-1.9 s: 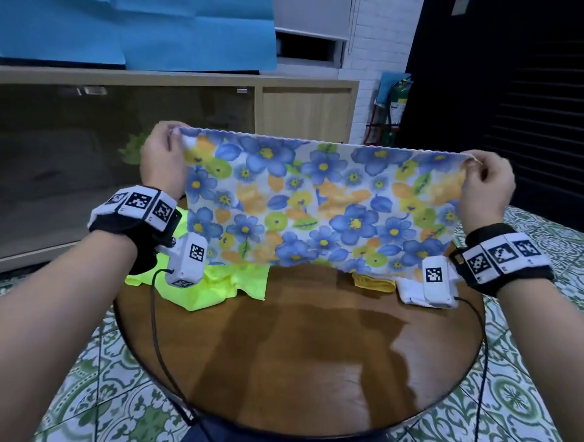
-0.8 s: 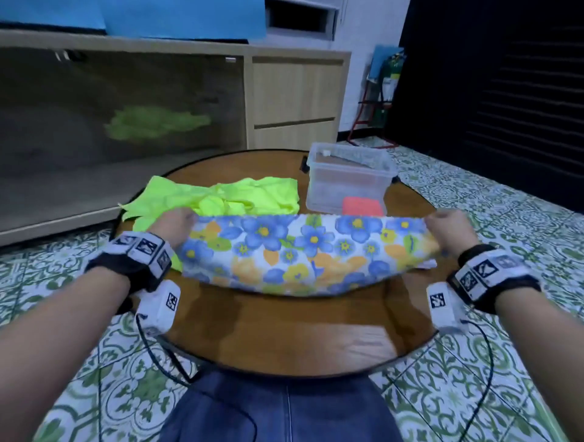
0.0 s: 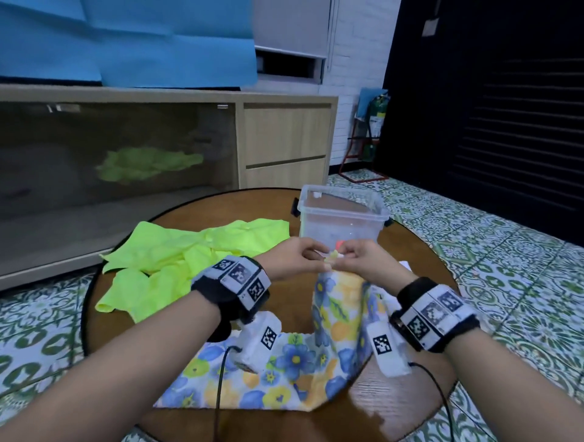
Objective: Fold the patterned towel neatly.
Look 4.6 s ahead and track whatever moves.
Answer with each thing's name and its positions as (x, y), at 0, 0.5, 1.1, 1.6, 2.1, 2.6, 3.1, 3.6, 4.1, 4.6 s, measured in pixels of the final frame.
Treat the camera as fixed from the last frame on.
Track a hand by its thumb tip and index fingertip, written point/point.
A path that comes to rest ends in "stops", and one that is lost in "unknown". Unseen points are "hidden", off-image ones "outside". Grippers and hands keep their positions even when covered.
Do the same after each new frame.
floral patterned towel: (306, 363) (287, 325) (282, 174) (284, 248) (281, 189) (287, 334) (286, 322) (284, 355) (284, 360) (287, 348)
left hand: (330, 268)/(327, 253) (255, 215)/(251, 215) (177, 60)/(166, 58) (217, 114)/(213, 116) (224, 124)/(221, 124) (227, 301)/(223, 299) (232, 276)/(226, 272) (219, 315)/(218, 311) (229, 285)/(231, 282) (236, 275)/(229, 268)
right hand: (326, 262)/(345, 264) (337, 279)/(359, 286) (413, 74)/(422, 77) (336, 107)/(343, 123) (349, 140)/(349, 150) (336, 294)/(336, 296) (327, 282)/(320, 272) (322, 356)/(303, 328) (313, 312)/(303, 306) (314, 313)/(303, 308)

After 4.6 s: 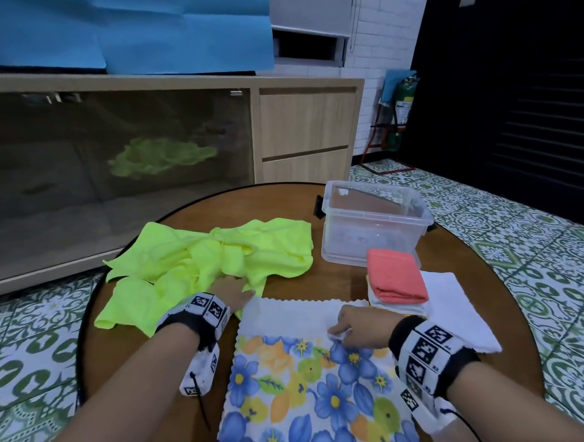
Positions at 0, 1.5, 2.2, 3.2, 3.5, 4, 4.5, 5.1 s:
floral patterned towel: (312, 378) (315, 398) (314, 386) (319, 414) (332, 401) (325, 419) (325, 425) (318, 409)
left hand: (252, 286)/(245, 277) (255, 312)/(254, 319) (255, 300)/(253, 302) (320, 310)/(320, 315) (343, 313)/(330, 319) (343, 313)/(342, 318) (334, 306)/(333, 311) (342, 284)/(335, 289)
right hand: (345, 339)/(330, 329) (376, 324)/(373, 321) (377, 315)/(377, 317) (365, 356)/(353, 338) (362, 349)/(349, 329) (360, 318)/(361, 324) (349, 317)/(352, 322) (339, 281)/(344, 291)

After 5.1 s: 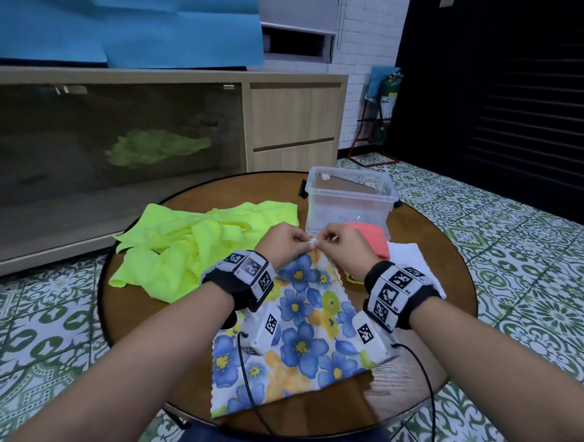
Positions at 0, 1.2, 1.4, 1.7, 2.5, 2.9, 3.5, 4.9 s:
floral patterned towel: (297, 335) (295, 215) (294, 217) (301, 225) (270, 218) (277, 234) (258, 226) (283, 232)
left hand: (316, 242)/(311, 247) (228, 173)/(229, 168) (228, 167)/(220, 149) (233, 176)/(230, 164) (265, 152)/(263, 156) (279, 159)/(273, 164) (223, 169)/(221, 178) (238, 157)/(233, 169)
right hand: (315, 240)/(318, 247) (362, 158)/(360, 163) (366, 160)/(366, 161) (354, 158)/(357, 148) (311, 225)/(313, 223) (295, 207)/(304, 216) (359, 189)/(364, 182) (354, 216)/(355, 226)

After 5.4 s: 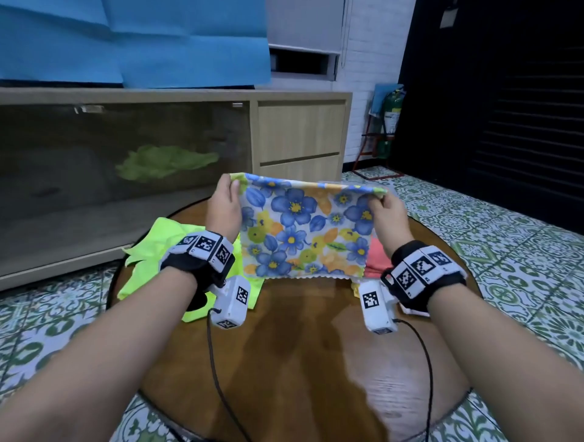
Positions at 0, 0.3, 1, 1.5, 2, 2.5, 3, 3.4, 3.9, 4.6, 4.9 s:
floral patterned towel: (306, 228) (304, 277) (312, 325) (304, 317) (302, 301) (308, 323) (294, 235) (300, 267) (294, 317) (297, 326) (299, 316)
left hand: (235, 180)/(236, 192) (238, 237)/(240, 246) (253, 312)/(257, 298) (266, 331)/(259, 293) (246, 295)/(251, 277) (260, 309)/(270, 298) (231, 210)/(228, 194) (248, 242)/(250, 213) (243, 303)/(251, 300) (237, 322)/(243, 299) (238, 315)/(244, 287)
right hand: (372, 197)/(364, 199) (359, 250)/(359, 259) (360, 312)/(353, 317) (351, 323)/(346, 314) (344, 285)/(356, 293) (354, 310)/(348, 298) (350, 218)/(352, 214) (360, 229)/(361, 231) (350, 307)/(356, 306) (366, 321)/(353, 319) (370, 317)/(349, 311)

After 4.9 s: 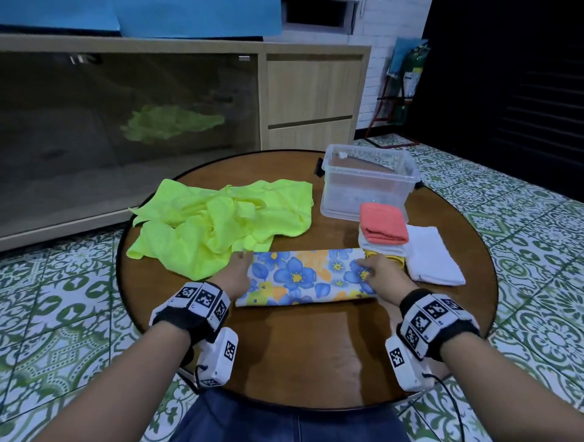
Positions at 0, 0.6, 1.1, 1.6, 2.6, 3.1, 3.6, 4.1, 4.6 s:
left hand: (245, 275)/(250, 248) (315, 286)/(299, 253) (293, 293)/(279, 265) (284, 284)/(283, 253) (281, 277)/(279, 256) (261, 274)/(244, 276) (262, 235)/(258, 248) (271, 230)/(268, 232) (281, 231)/(275, 229)
right hand: (377, 282)/(356, 275) (309, 294)/(315, 265) (313, 294)/(323, 267) (343, 262)/(345, 246) (332, 279)/(326, 258) (322, 296)/(319, 269) (324, 294)/(336, 282) (305, 299)/(305, 274) (304, 302)/(305, 274)

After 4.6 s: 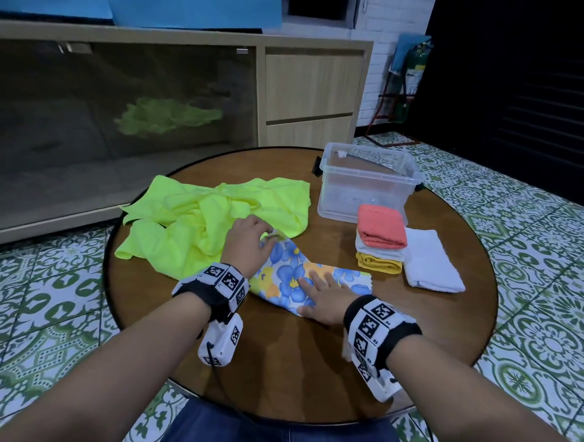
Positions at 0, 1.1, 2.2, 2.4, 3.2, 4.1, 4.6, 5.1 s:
floral patterned towel: (296, 281) (299, 287) (298, 245) (278, 260) (296, 267) (283, 294) (278, 279) (279, 283)
left hand: (275, 234)/(269, 231) (289, 280)/(286, 240) (257, 217)/(253, 210) (251, 208)/(247, 210) (258, 222)/(252, 215) (261, 255)/(264, 250) (243, 278)/(223, 281) (245, 262)/(243, 265)
right hand: (298, 308)/(299, 278) (305, 294)/(309, 268) (350, 264)/(352, 267) (373, 241)/(376, 250) (355, 263)/(370, 265) (273, 277)/(283, 266) (289, 244)/(296, 259) (292, 242)/(298, 252)

